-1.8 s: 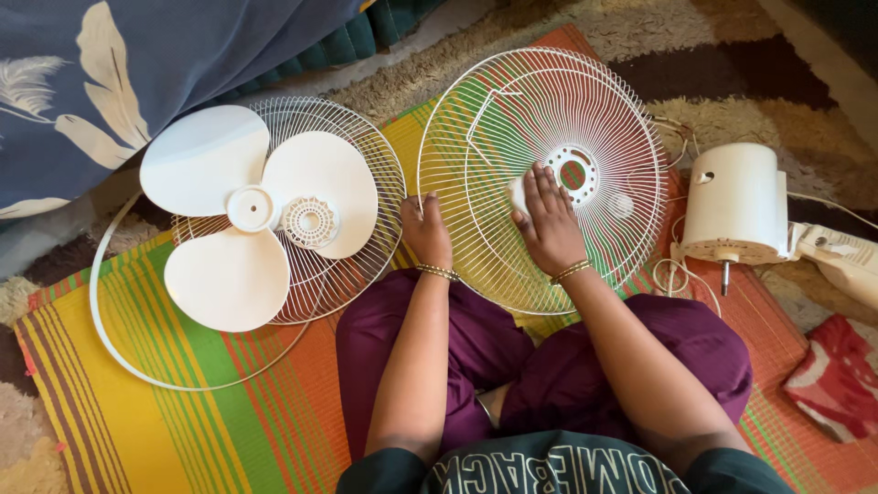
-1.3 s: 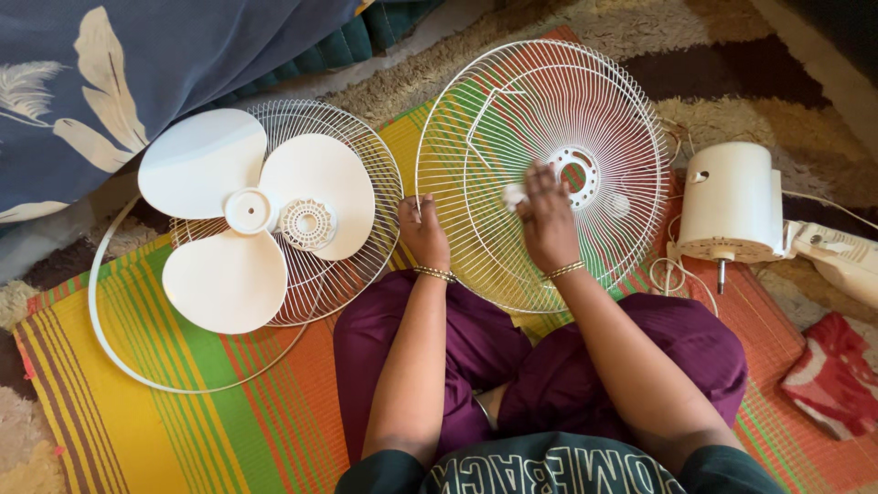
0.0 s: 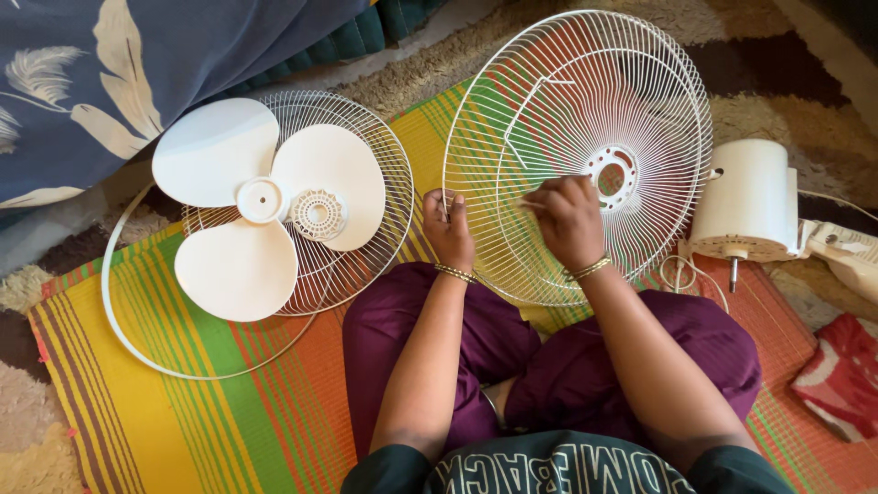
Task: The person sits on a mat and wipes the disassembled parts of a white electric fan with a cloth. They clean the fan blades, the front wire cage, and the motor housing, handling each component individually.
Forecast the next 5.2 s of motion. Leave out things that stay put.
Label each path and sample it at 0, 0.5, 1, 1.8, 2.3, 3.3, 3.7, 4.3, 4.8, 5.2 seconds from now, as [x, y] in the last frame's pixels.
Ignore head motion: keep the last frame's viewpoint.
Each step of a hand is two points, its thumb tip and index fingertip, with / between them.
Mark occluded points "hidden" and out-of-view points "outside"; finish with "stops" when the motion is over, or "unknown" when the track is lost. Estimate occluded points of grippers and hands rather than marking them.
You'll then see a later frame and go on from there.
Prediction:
white wire fan cage with handle: [579, 161] [577, 161] [574, 165] [568, 169] [571, 169] [563, 172] [564, 172] [573, 168] [567, 180] [575, 173]
small white cleaning cloth: [535, 204] [566, 183] [554, 189] [522, 206] [500, 217] [501, 218] [495, 218] [465, 221] [476, 222] [486, 222]
left hand: [459, 197]/[452, 195] [459, 198]/[452, 197] [458, 199]/[450, 196] [439, 197]/[448, 197] [446, 195]/[449, 198] [473, 199]/[445, 180] [497, 215]/[431, 176] [464, 212]/[451, 170] [482, 212]/[449, 202] [495, 217]/[442, 205]
right hand: [531, 202]/[529, 198] [560, 180]/[570, 178] [558, 188]/[553, 183] [501, 220]/[509, 175] [495, 246]/[525, 180] [524, 210]/[593, 152] [525, 203]/[594, 155] [565, 177]/[611, 155] [552, 186]/[587, 166] [570, 182]/[585, 174]

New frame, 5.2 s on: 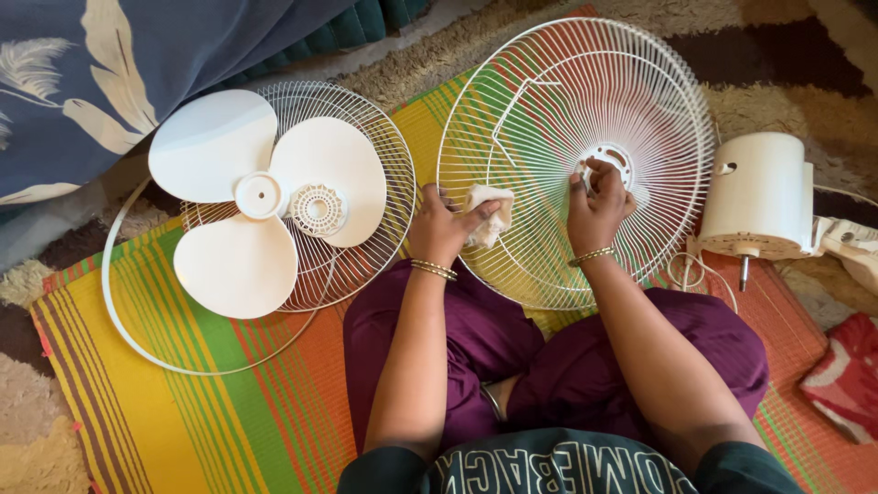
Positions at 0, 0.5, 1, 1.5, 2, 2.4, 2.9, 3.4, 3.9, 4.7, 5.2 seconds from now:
white wire fan cage with handle: [578, 165] [570, 163] [556, 174] [561, 181] [576, 170] [571, 166] [576, 159] [558, 172] [554, 177] [551, 180] [540, 175]
small white cleaning cloth: [487, 215] [505, 217] [512, 219] [486, 217] [448, 235] [486, 223] [448, 203] [450, 216] [468, 214] [434, 202] [481, 204]
left hand: [496, 211]/[442, 198] [512, 208]/[421, 177] [522, 212]/[437, 170] [489, 208]/[425, 156] [451, 228]/[455, 202] [488, 213]/[443, 183] [451, 192]/[457, 183] [433, 196]/[439, 187] [455, 184]/[413, 170] [417, 190]/[405, 180] [479, 184]/[445, 156]
right hand: [573, 175]/[589, 166] [547, 193]/[559, 179] [537, 201]/[544, 186] [565, 182]/[578, 172] [597, 171]/[607, 160] [568, 185]/[590, 164] [597, 180]/[609, 161] [564, 192]/[579, 188] [553, 192]/[565, 183] [508, 217]/[552, 175] [507, 227]/[524, 187]

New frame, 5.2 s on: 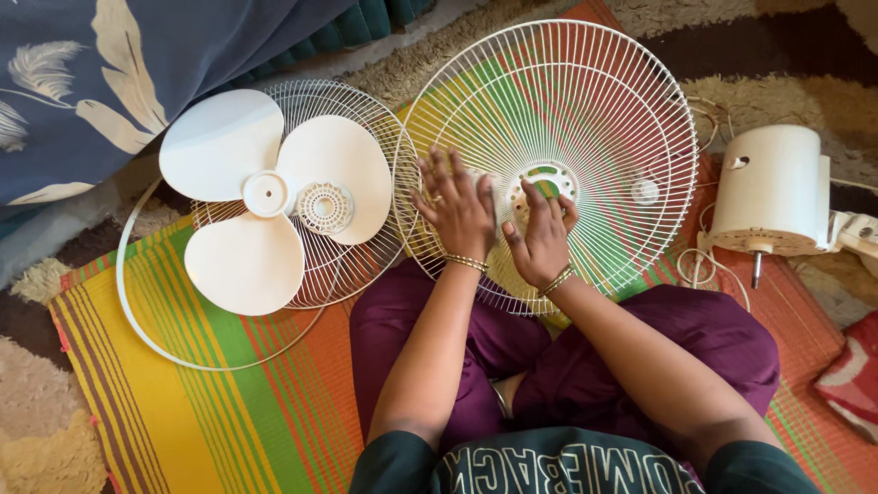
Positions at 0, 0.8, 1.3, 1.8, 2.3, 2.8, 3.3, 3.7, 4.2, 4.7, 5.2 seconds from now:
white wire fan cage with handle: [546, 167] [546, 171] [551, 168] [558, 152] [542, 155] [550, 149] [546, 145] [552, 141] stops
small white cleaning cloth: [486, 198] [498, 205] [503, 197] [521, 211] [526, 188] [529, 185] [532, 182] [494, 226] [583, 164] [513, 200] [547, 161]
left hand: [484, 177]/[449, 149] [484, 180]/[451, 151] [467, 175]/[425, 141] [392, 163]/[398, 160] [410, 166]/[421, 177] [418, 171]/[433, 179] [423, 178]/[436, 186] [429, 178]/[441, 187] [433, 176]/[447, 191] [431, 182]/[446, 188] [438, 187]/[445, 186]
right hand: [512, 222]/[529, 179] [525, 221]/[529, 178] [509, 216]/[542, 171] [541, 229]/[542, 175] [537, 197]/[542, 157] [472, 254]/[470, 209] [524, 193]/[541, 155] [492, 239]/[489, 194] [574, 173]/[593, 143] [500, 230]/[491, 203] [524, 195]/[538, 151]

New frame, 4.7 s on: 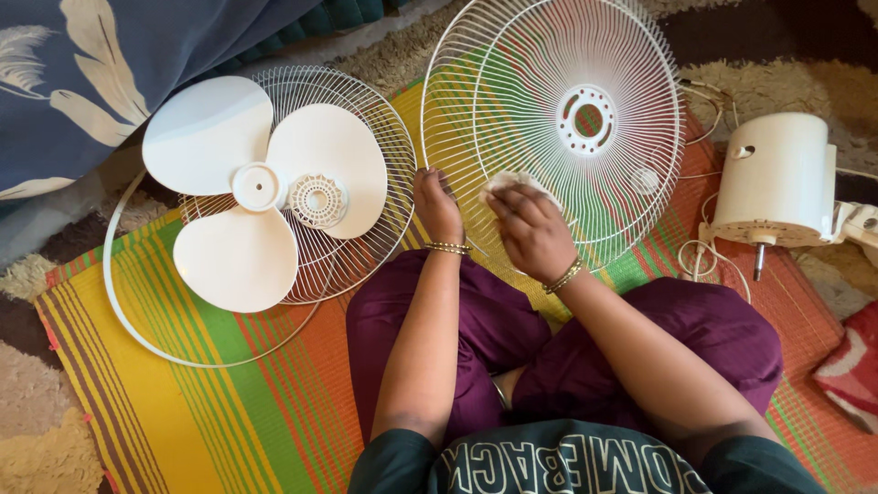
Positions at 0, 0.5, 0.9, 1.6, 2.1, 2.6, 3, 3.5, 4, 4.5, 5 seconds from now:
small white cleaning cloth: [513, 191] [548, 151] [532, 157] [528, 170] [518, 193] [494, 196] [488, 197] [490, 193] [480, 212] [482, 222] [533, 180]
left hand: [429, 172]/[444, 178] [435, 178]/[443, 176] [439, 180]/[444, 175] [441, 179]/[447, 176] [435, 177]/[445, 156] [430, 174]/[441, 158] [436, 173]/[447, 160] [436, 175]/[448, 169] [441, 177]/[450, 182] [445, 182]/[451, 192] [438, 178]/[455, 192]
right hand: [500, 222]/[491, 195] [525, 186]/[539, 140] [521, 189]/[526, 147] [498, 211]/[505, 161] [482, 237]/[475, 197] [486, 241]/[463, 222] [490, 224]/[488, 189] [493, 218]/[502, 175] [484, 236]/[489, 187] [484, 249]/[471, 200] [546, 187]/[560, 140]

